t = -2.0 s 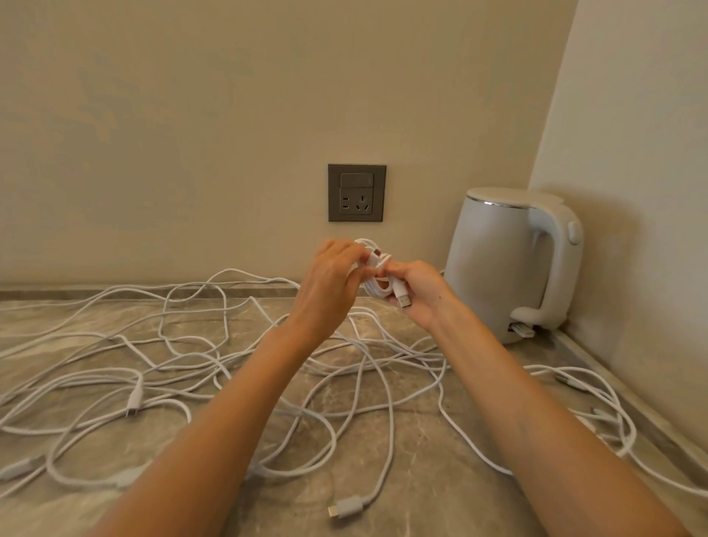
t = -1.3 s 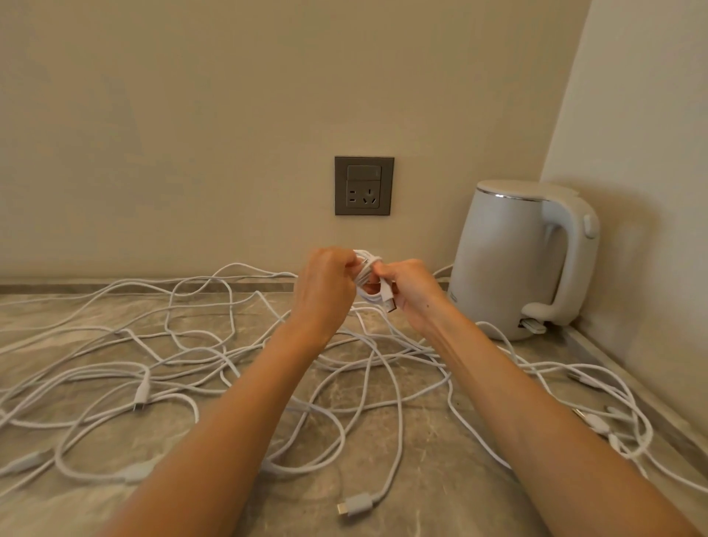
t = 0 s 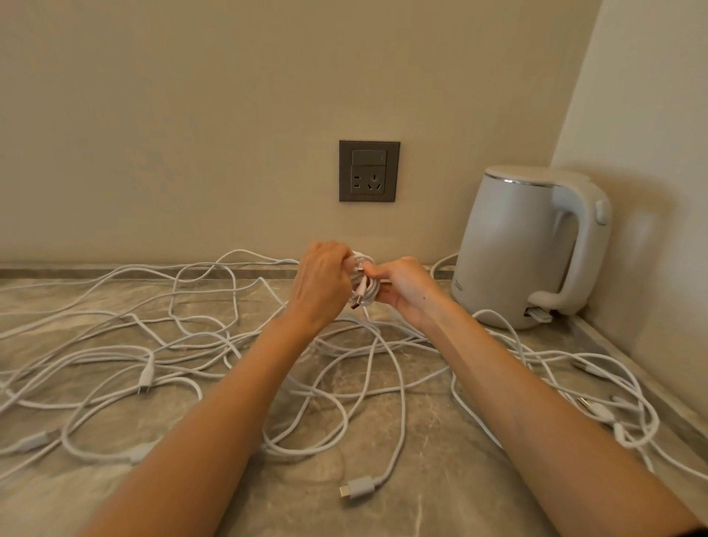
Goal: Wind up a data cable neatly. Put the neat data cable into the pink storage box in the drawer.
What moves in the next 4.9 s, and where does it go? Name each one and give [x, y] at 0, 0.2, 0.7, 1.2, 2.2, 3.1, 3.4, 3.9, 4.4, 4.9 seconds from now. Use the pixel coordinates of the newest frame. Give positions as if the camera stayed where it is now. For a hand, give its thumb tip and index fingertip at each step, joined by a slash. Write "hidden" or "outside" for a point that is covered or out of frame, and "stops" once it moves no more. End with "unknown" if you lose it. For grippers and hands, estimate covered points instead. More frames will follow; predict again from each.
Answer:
white data cable: [364, 279] [365, 273] [370, 236] [369, 242] [367, 243] [355, 258] [317, 256] outside hidden hidden
left hand: [346, 256]/[347, 269] [360, 256]/[358, 274] [327, 255]/[331, 256] [372, 247]/[371, 248] [354, 265]/[346, 230] [351, 263]/[349, 263] [308, 248]/[311, 244] outside unknown
right hand: [361, 270]/[351, 270] [366, 266]/[356, 268] [383, 235]/[371, 244] [377, 240]/[368, 247] [375, 241]/[366, 250] [364, 252]/[350, 263] [319, 265]/[312, 267] outside unknown

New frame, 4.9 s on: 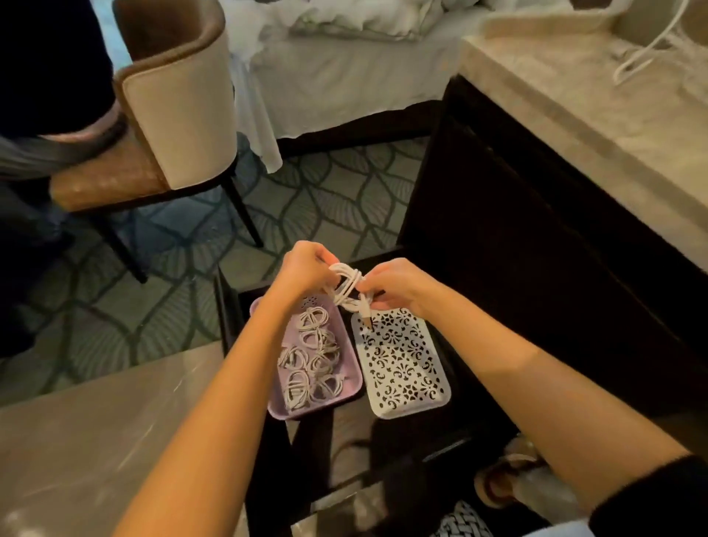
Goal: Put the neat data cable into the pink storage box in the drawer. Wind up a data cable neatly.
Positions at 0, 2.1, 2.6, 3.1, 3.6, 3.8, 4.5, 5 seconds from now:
white data cable: [347, 288] hidden hidden hidden [280, 326] [280, 326] hidden hidden
right hand: [359, 294]/[357, 294] [311, 318]/[310, 312] [317, 309]/[314, 309] [334, 306]/[329, 305] [450, 217]/[438, 221] [602, 165]/[582, 168] unknown

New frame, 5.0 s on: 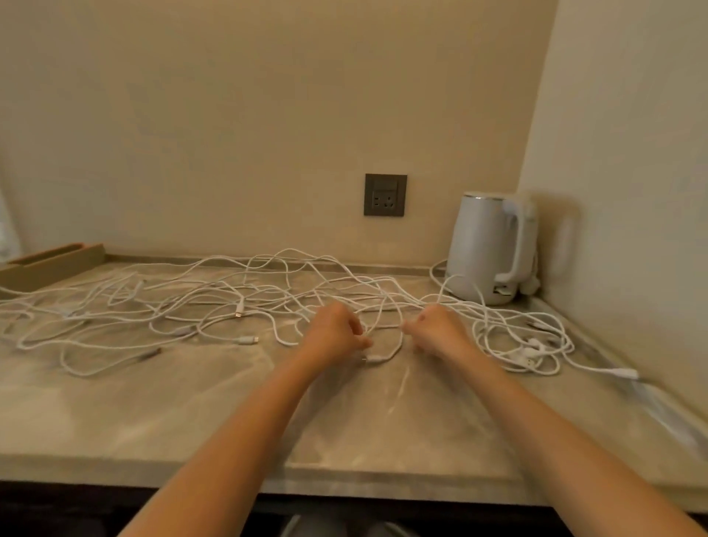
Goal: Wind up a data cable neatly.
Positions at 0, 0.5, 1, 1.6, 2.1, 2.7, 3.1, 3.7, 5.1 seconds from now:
white data cable: [400, 330] [384, 304] [399, 234] [402, 263] [409, 255] [406, 235] [408, 257] [424, 240] [423, 243]
left hand: [371, 336]/[360, 336] [369, 285]/[375, 257] [395, 224]/[390, 229] [398, 269]/[398, 282] [405, 255]/[398, 268] [397, 221]/[390, 231] [391, 272]/[401, 278] [388, 272]/[385, 279] [413, 265]/[399, 281]
right hand: [400, 328]/[406, 335] [406, 291]/[403, 285] [415, 218]/[403, 256] [432, 209]/[419, 227] [426, 199]/[405, 234] [424, 202]/[419, 245] [451, 208]/[426, 224] [437, 202]/[407, 239] [440, 203]/[409, 242]

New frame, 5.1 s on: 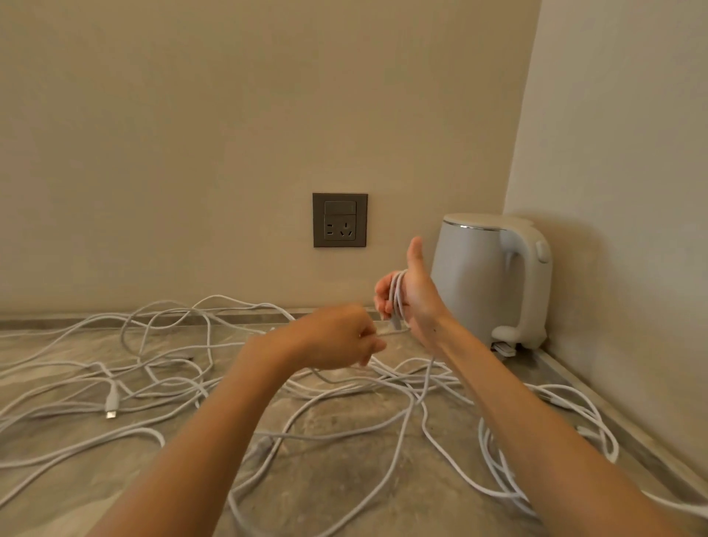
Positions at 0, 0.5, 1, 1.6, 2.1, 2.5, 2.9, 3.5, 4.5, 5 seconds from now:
white data cable: [396, 299] [381, 317] [390, 297] [395, 297] [388, 321] [390, 301] [417, 281] [390, 313] [423, 315] [397, 313]
left hand: [384, 333]/[365, 358] [364, 276]/[347, 283] [358, 311]/[368, 331] [366, 351]/[369, 371] [359, 272]/[346, 289] [343, 310]/[359, 313] [372, 347]/[363, 374] [367, 296]/[351, 314] [360, 335]/[354, 349] [351, 264]/[354, 252]
right hand: [416, 239]/[376, 297] [386, 248]/[374, 332] [417, 234]/[380, 271] [412, 244]/[372, 284] [385, 250]/[380, 340] [415, 231]/[393, 286] [457, 232]/[415, 243] [388, 260]/[381, 335] [414, 257]/[411, 305] [394, 251]/[415, 305]

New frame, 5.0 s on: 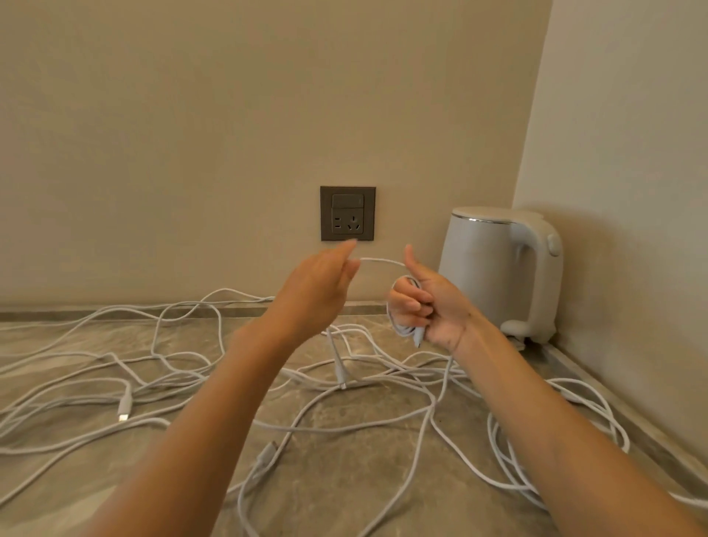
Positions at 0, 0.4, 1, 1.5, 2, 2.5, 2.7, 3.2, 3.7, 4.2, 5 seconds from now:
white data cable: [406, 306] [392, 308] [392, 308] [363, 269] [358, 258] [392, 247] [400, 240] [394, 280] [382, 324] [379, 296] [394, 264]
left hand: [360, 257]/[363, 245] [384, 260]/[375, 298] [389, 265]/[377, 300] [341, 241]/[349, 258] [341, 235]/[348, 260] [381, 243]/[386, 273] [387, 263]/[386, 290] [373, 303]/[372, 322] [354, 271]/[347, 286] [360, 254]/[364, 281] [365, 286]/[353, 306]
right hand: [403, 244]/[425, 298] [381, 242]/[396, 294] [423, 238]/[405, 292] [389, 235]/[358, 265] [378, 240]/[374, 269] [416, 226]/[405, 255] [424, 220]/[418, 238] [396, 253]/[414, 261] [376, 299]/[387, 324] [375, 279]/[373, 297] [404, 244]/[411, 258]

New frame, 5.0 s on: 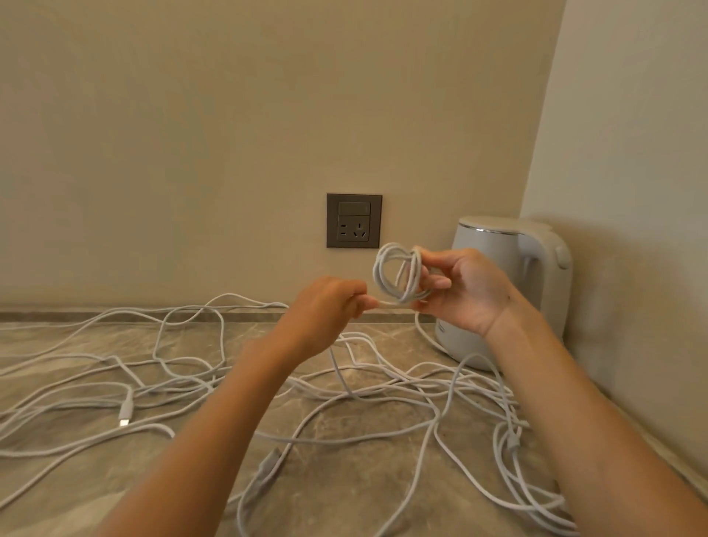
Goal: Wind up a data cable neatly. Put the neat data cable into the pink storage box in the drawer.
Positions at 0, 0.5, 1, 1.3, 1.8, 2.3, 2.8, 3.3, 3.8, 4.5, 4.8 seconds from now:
white data cable: [399, 273] [361, 319] [377, 290] [384, 291] [370, 293] [372, 288] [371, 285] [368, 287] [361, 294] outside hidden
left hand: [370, 295]/[357, 315] [355, 273]/[347, 282] [371, 275]/[374, 276] [366, 284]/[379, 270] [355, 285]/[371, 275] [378, 294]/[380, 278] [364, 289]/[372, 269] [361, 295]/[367, 297] [360, 296]/[354, 287] outside unknown
right hand: [410, 253]/[417, 268] [360, 298]/[367, 321] [376, 277]/[368, 285] [386, 279]/[376, 287] [375, 281]/[362, 289] [382, 282]/[376, 290] [378, 273]/[373, 278] [374, 278]/[368, 281] [367, 284]/[356, 288] outside unknown

